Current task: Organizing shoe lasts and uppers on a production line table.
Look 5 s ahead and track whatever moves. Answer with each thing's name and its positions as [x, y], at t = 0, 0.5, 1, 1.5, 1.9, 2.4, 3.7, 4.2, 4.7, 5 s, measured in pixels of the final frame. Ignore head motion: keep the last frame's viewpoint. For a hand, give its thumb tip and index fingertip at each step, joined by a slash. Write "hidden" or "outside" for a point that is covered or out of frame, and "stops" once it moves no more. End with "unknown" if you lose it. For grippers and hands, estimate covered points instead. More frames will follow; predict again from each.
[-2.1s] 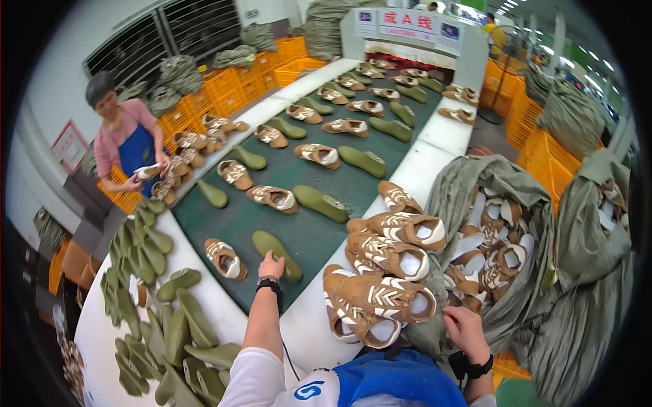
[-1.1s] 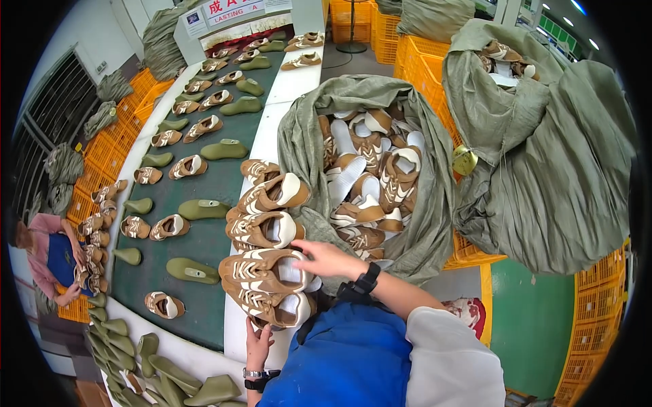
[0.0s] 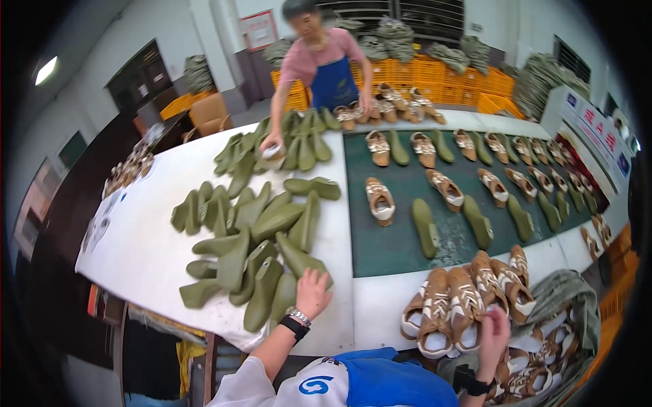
green shoe last: [303, 260] [295, 258] [349, 284] [345, 288] [350, 249] [366, 237] [409, 242] stops
green shoe last: [284, 300] [286, 309] [301, 290] [321, 288] [321, 287] [323, 288] hidden hidden [331, 284] [331, 284]
brown and white shoe upper: [436, 310] [436, 310] [436, 310] [436, 310] [436, 310] [436, 310] [412, 341] [410, 317] [417, 252] [418, 284]
left hand: [330, 294]/[325, 274] [287, 336]/[275, 316] [307, 312]/[300, 291] [334, 313]/[321, 289] [335, 313]/[321, 288] [333, 313]/[321, 289] [386, 303]/[402, 289] [383, 268]/[386, 259] [412, 283]/[411, 254] [406, 292]/[412, 277]
right hand: [487, 320]/[491, 307] [310, 291]/[315, 261] [370, 309]/[381, 286] [349, 333]/[350, 315] [367, 257]/[367, 251] [375, 267]/[369, 260] [459, 356]/[450, 361] [464, 331]/[454, 330] [429, 308]/[442, 285] [442, 289]/[450, 275]

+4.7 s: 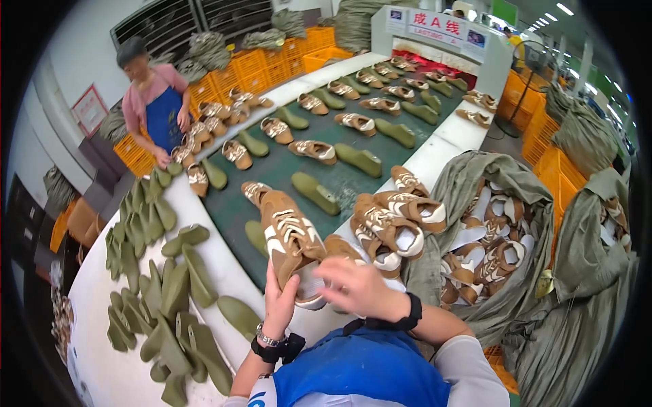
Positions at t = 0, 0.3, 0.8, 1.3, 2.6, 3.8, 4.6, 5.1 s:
brown and white shoe upper: [292, 242] [311, 270] [313, 278] [301, 277] [247, 220] stops
brown and white shoe upper: [344, 250] [344, 250] [344, 250] [344, 250] [351, 276] [360, 274] [323, 289] [323, 289]
brown and white shoe upper: [315, 286] [315, 286] [315, 286] [315, 286] [315, 286] [315, 286] [293, 315] [303, 307]
left hand: [296, 277]/[280, 252] [297, 289]/[297, 270] [293, 286]/[290, 277] [297, 287]/[285, 264] [231, 307]/[224, 295] [332, 316]/[329, 296] [295, 325]/[282, 306] [304, 320]/[290, 297]
right hand: [321, 294]/[315, 268] [325, 267]/[322, 250] [322, 274]/[315, 253] [312, 277]/[301, 258] [370, 290]/[373, 270] [385, 294]/[393, 281] [360, 313]/[357, 294] [393, 224]/[392, 212]

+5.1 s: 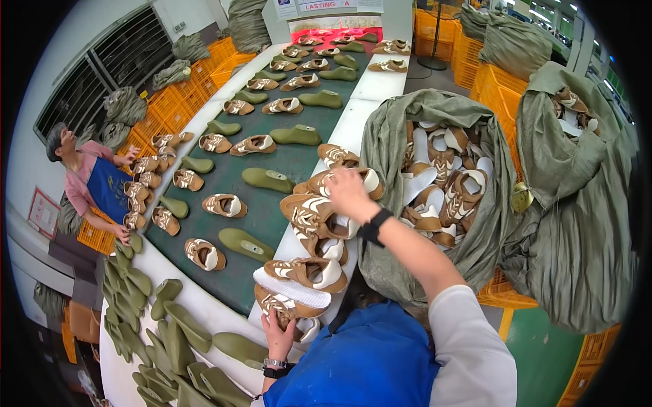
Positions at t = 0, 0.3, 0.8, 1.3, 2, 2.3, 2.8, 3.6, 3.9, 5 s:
brown and white shoe upper: [341, 184] [333, 178] [314, 253] [324, 254] stops
brown and white shoe upper: [338, 157] [338, 157] [338, 157] [348, 154] [313, 223] [317, 229] stops
brown and white shoe upper: hidden hidden hidden hidden hidden [420, 220] [417, 230] [397, 226] [401, 220] [401, 220]
brown and white shoe upper: hidden hidden hidden hidden hidden hidden hidden [461, 196] [461, 196] [411, 194]
left hand: [294, 323]/[272, 308] [295, 327]/[272, 310] [295, 328]/[271, 315] [284, 340]/[270, 337] [276, 327]/[268, 320] [280, 312]/[275, 303] [282, 307]/[279, 300] [289, 298]/[287, 290] stops
right hand: [336, 201]/[330, 189] [351, 183]/[346, 175] [305, 241]/[296, 229] [365, 163]/[359, 155] [349, 234]/[340, 222] [424, 205]/[425, 199] [423, 229]/[429, 221] [399, 236]/[397, 235] [412, 228]/[410, 228] [448, 201]/[449, 200]

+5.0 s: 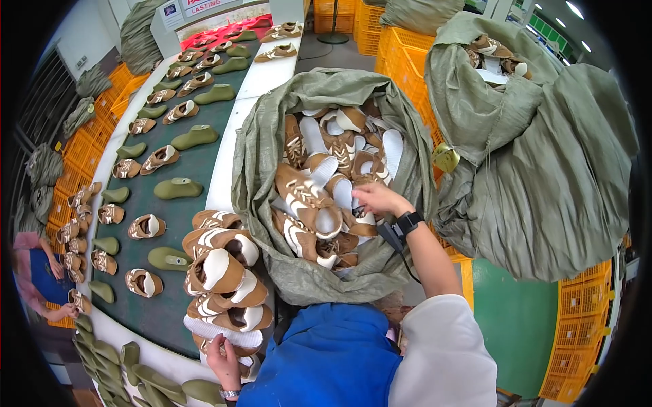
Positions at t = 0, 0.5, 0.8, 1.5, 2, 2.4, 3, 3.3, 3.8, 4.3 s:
gray-green woven sack: [334, 183] [334, 183] [324, 171] [312, 157] [312, 167] [300, 153] [308, 166] [304, 183] stops
brown and white shoe upper: [308, 199] [320, 189] [320, 189] [320, 189] [320, 189] [320, 189] [320, 189] [270, 178] [282, 153] [317, 206]
left hand: [226, 342]/[220, 336] [226, 346]/[221, 341] [225, 355]/[220, 351] [212, 351]/[208, 347] [218, 351]/[213, 346] [227, 361]/[221, 361] [236, 364]/[228, 360] [230, 360]/[224, 357] [229, 373]/[223, 368] [233, 370]/[227, 364]
right hand: [356, 191]/[359, 187] [354, 104]/[346, 68] [355, 81]/[349, 74] [371, 53]/[361, 44] [275, 95]/[280, 89] [253, 122]/[260, 113] [229, 156]/[233, 159] [275, 187]/[273, 169] [314, 167]/[312, 151] [337, 214]/[336, 200]

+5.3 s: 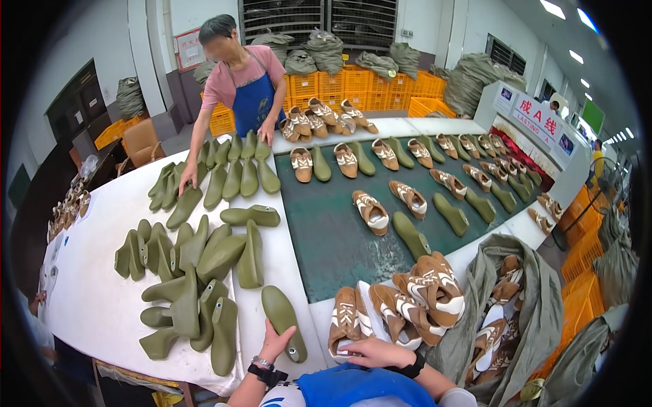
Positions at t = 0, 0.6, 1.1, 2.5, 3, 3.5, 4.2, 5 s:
green shoe last: [283, 321] [313, 290] [351, 233] [379, 237] stops
brown and white shoe upper: [348, 323] [348, 323] [348, 323] [350, 309] [350, 211] [370, 218] stops
left hand: [295, 330]/[274, 314] [306, 300]/[310, 288] [307, 290]/[304, 281] [325, 340]/[326, 331] [331, 241]/[330, 234] [301, 283]/[298, 266] [290, 340]/[290, 316] [300, 345]/[298, 317]
right hand: [350, 361]/[340, 350] [312, 337]/[321, 297] [350, 245]/[355, 236] [374, 358]/[370, 338] [400, 372]/[400, 360] [399, 367]/[397, 357] outside outside

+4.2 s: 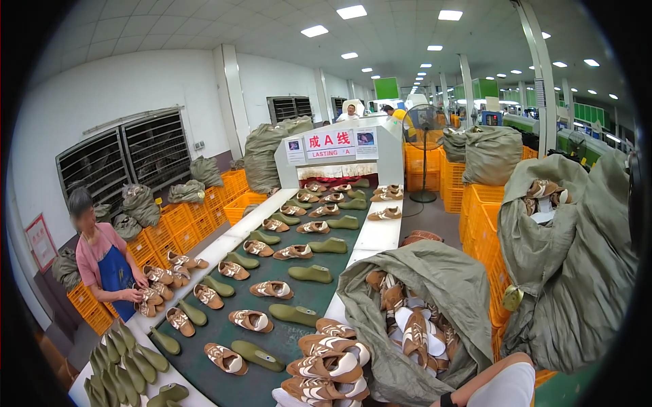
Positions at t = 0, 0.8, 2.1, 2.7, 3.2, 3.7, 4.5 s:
right hand: outside outside outside outside outside [419, 396]/[412, 399] [453, 395]/[451, 400]

